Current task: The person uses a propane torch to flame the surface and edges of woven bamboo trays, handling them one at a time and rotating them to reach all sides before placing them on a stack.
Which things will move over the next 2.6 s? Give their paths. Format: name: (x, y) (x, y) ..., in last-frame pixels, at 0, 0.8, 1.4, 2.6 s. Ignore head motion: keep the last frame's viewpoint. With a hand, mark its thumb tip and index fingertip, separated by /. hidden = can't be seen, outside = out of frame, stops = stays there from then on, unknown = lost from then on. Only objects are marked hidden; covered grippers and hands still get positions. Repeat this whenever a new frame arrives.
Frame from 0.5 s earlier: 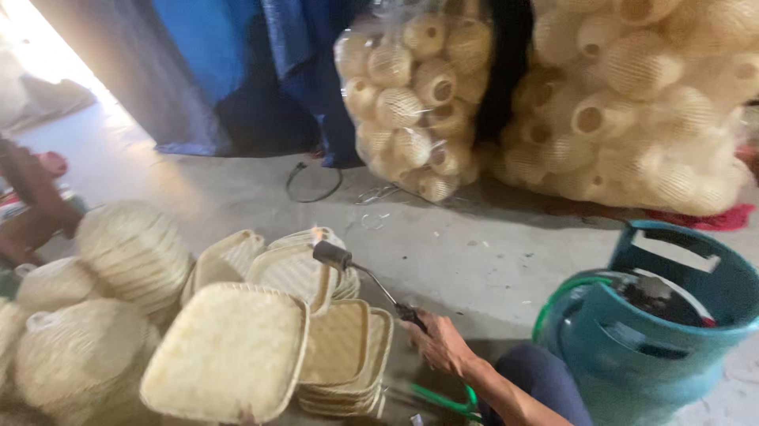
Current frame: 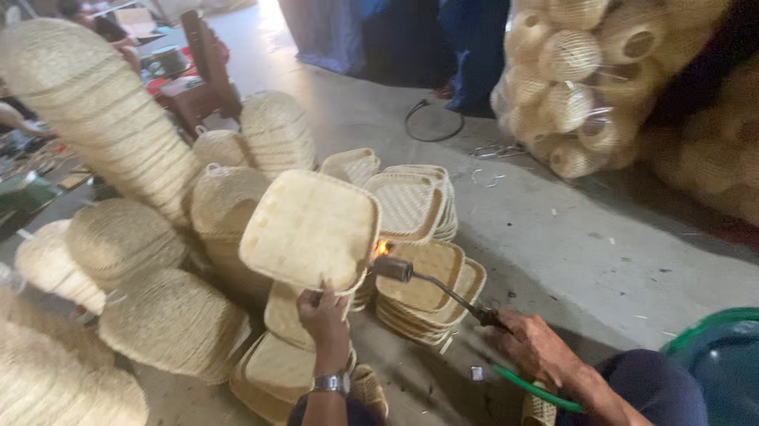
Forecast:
square woven bamboo tray: (311, 231) (335, 233) (365, 240) (369, 241)
propane torch with green hose: (444, 288) (446, 236) (388, 240) (407, 215)
left hand: (329, 283)/(322, 288) (336, 289)/(326, 287) (351, 293)/(344, 284) (353, 292)/(349, 288)
right hand: (493, 333)/(488, 325) (479, 278)/(483, 271) (433, 271)/(430, 260) (440, 257)/(443, 246)

